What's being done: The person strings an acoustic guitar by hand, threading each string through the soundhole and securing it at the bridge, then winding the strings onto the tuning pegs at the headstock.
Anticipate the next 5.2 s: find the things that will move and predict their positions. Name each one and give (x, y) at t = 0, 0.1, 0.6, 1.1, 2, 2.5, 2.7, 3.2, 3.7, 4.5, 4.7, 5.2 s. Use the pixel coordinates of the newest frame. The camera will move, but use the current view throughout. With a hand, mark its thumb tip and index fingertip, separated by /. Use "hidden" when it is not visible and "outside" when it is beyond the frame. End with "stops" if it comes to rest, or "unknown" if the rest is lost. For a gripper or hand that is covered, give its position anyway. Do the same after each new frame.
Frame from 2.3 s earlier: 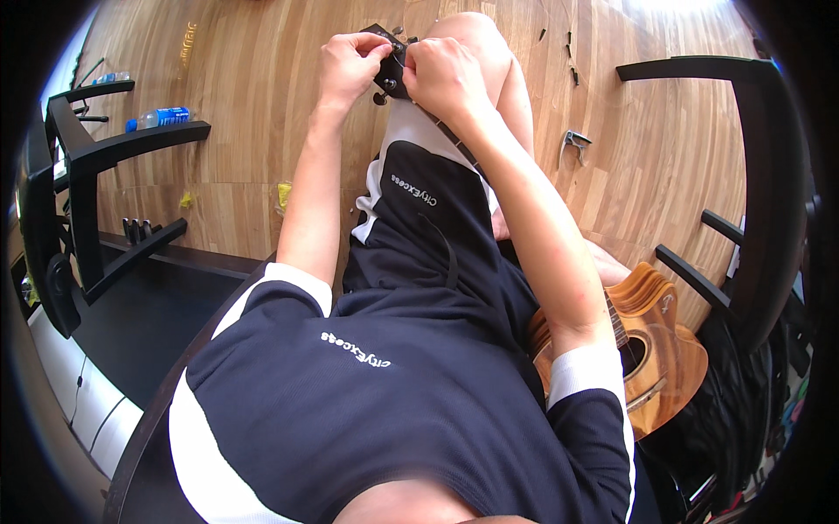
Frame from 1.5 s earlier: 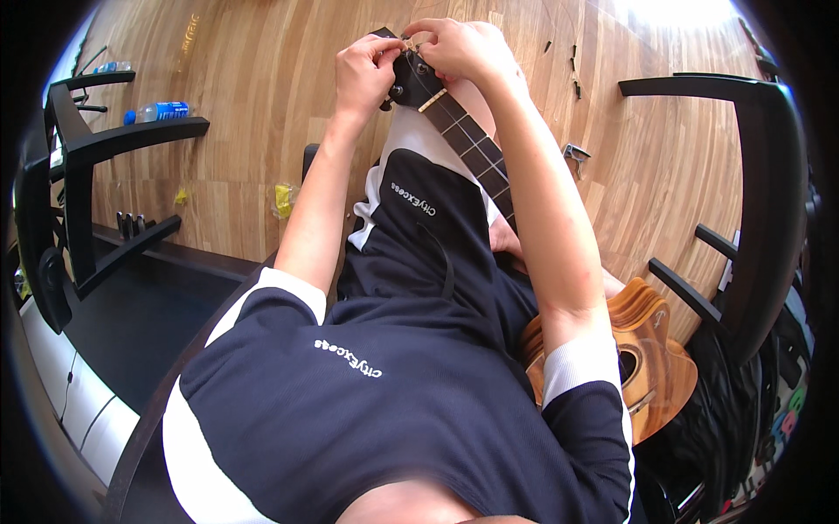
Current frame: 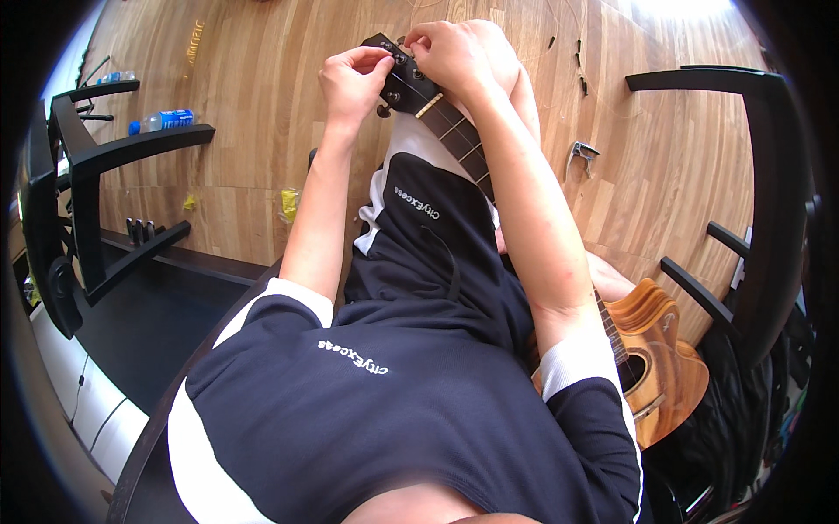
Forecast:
left hand: (388, 58)/(387, 54) (387, 61)/(386, 56) (394, 59)/(387, 54) (389, 55)/(386, 51) (371, 49)/(382, 53) (388, 56)/(394, 60) (391, 57)/(394, 59) (390, 49)/(386, 45) stops
right hand: (415, 44)/(409, 43) (414, 44)/(410, 43) (415, 47)/(410, 44) (402, 60)/(401, 52) (393, 56)/(394, 47) (402, 47)/(401, 42) (403, 47)/(402, 41) (399, 44)/(399, 38) (401, 45)/(399, 38) stops

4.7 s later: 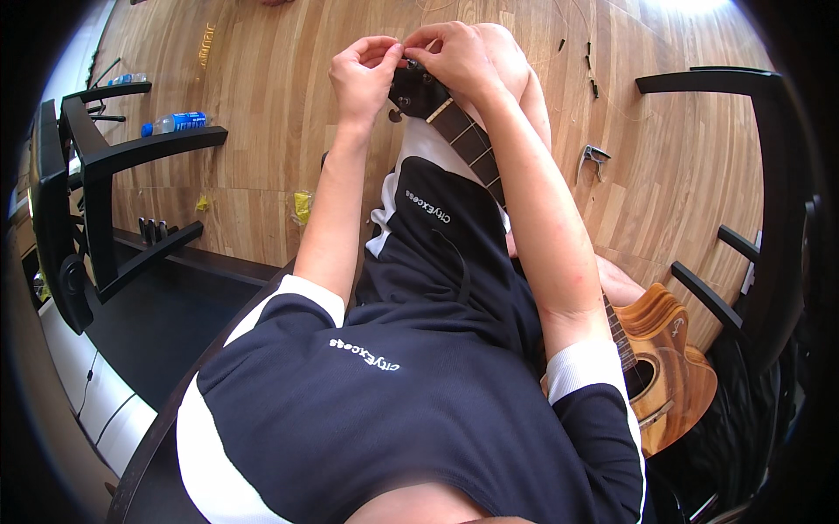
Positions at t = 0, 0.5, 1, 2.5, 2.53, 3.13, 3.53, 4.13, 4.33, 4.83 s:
left hand: (399, 46)/(397, 43) (397, 50)/(395, 45) (398, 47)/(396, 45) (402, 62)/(402, 48) stops
right hand: (411, 51)/(408, 46) (416, 51)/(406, 46) (410, 56)/(404, 48) (416, 53)/(412, 47) (416, 54)/(413, 48) (425, 55)/(420, 51) (427, 56)/(421, 54) (413, 64)/(421, 59) (406, 61)/(419, 57) (415, 57)/(417, 54)

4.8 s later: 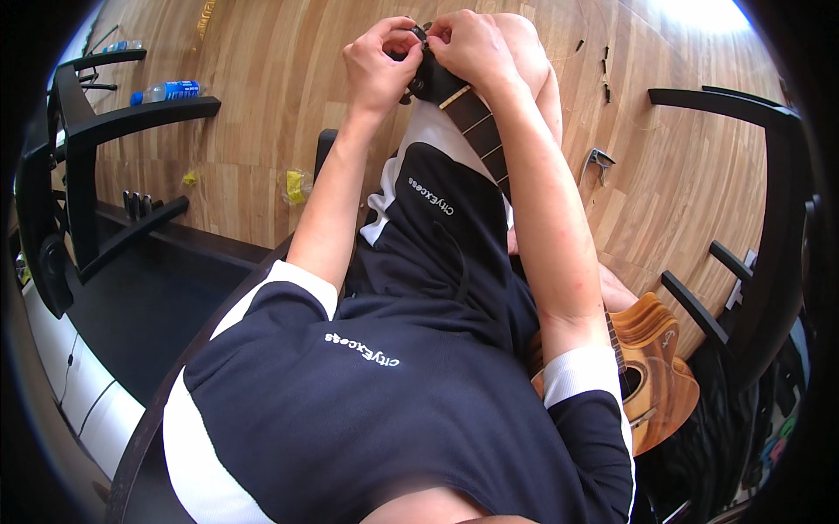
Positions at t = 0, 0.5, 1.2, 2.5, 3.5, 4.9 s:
thin metal guitar string: (425, 42) (423, 45) (421, 40) (421, 45) (428, 20) (437, 16)
left hand: (421, 43)/(412, 24) (420, 43)/(412, 29) (416, 43)/(412, 35) (408, 49)/(412, 40) (423, 21)/(422, 18) (434, 17)/(433, 14)
right hand: (431, 39)/(433, 36) (440, 37)/(430, 35) (441, 32)/(435, 31) (443, 41)/(438, 39) (437, 17)/(433, 14) (442, 17)/(440, 14)

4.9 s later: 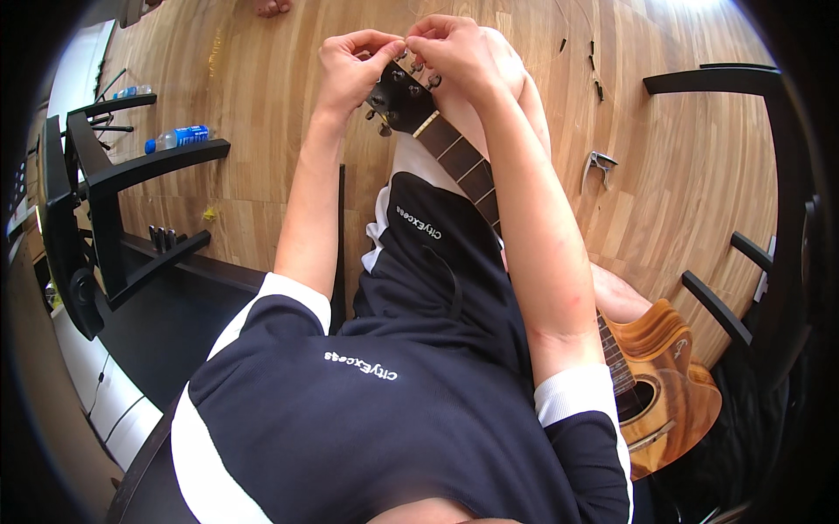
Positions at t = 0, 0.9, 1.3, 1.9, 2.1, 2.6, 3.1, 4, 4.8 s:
thin metal guitar string: (405, 43) (441, 34) (430, 27) (418, 29) (416, 31) (405, 38) (405, 40) (400, 72) (401, 70)
left hand: (401, 45)/(402, 42) (443, 23)/(451, 27) (415, 25)/(422, 30) (412, 29)/(416, 21) (409, 32)/(412, 24) (394, 38)/(395, 36) (389, 40)/(397, 45) (397, 80)/(393, 80) (396, 77)/(390, 73)
right hand: (410, 43)/(409, 40) (437, 13)/(427, 17) (438, 21)/(436, 21) (421, 30)/(427, 26) (416, 32)/(420, 30) (420, 32)/(415, 30) (414, 34)/(409, 28) (414, 53)/(402, 57) (411, 58)/(403, 58)

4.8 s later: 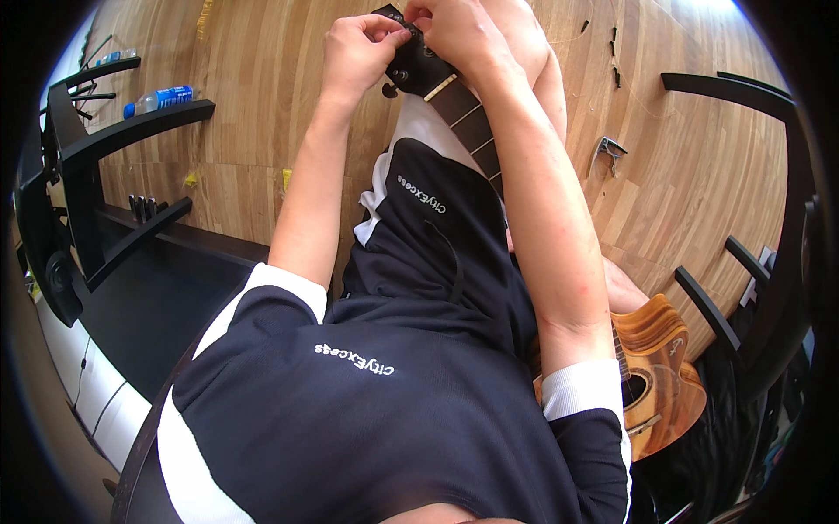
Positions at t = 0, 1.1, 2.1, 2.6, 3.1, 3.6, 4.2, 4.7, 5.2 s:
wooden acoustic guitar: (490, 165) (510, 174) (509, 175) (501, 179) (503, 180) (502, 180) (503, 178) (505, 178) (512, 180)
left hand: (406, 36)/(399, 32) (414, 29)/(410, 23) (410, 35)/(409, 26) (407, 33)/(406, 24) (408, 31)/(400, 29) (405, 28)/(402, 26) (405, 28)/(403, 25) (407, 27)/(404, 23) (388, 29)/(396, 21)
right hand: (426, 18)/(416, 17) (443, 26)/(432, 14) (437, 27)/(435, 22) (433, 27)/(429, 22) (423, 19)/(439, 15) (424, 25)/(440, 19) (419, 21)/(437, 19) (435, 30)/(429, 22) (457, 29)/(441, 21)

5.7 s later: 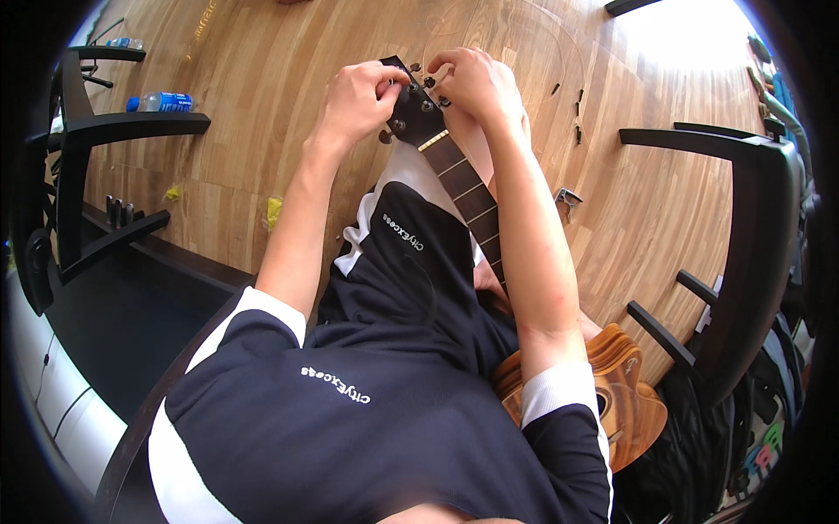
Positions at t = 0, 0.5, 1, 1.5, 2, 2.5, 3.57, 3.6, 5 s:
wooden acoustic guitar: (485, 225) (479, 224) (474, 225) (477, 226) (474, 229) (473, 228) (465, 221) (465, 220) (457, 229)
thin metal guitar string: (417, 81) (403, 78) (414, 78) (417, 80) (417, 74) (424, 75) (409, 70) (408, 70) (425, 55)
left hand: (397, 83)/(404, 78) (383, 81)/(383, 76) (405, 80)/(398, 81) (405, 79)/(398, 79) (364, 82)/(353, 82) (363, 83)/(351, 84) (363, 83)/(351, 84) (362, 83)/(351, 84) (406, 70)/(401, 68)
right hand: (447, 78)/(434, 70) (427, 80)/(433, 77) (432, 82)/(427, 75) (438, 69)/(428, 68) (422, 47)/(429, 70) (427, 44)/(441, 67) (414, 55)/(435, 70) (415, 54)/(435, 70) (444, 33)/(434, 56)

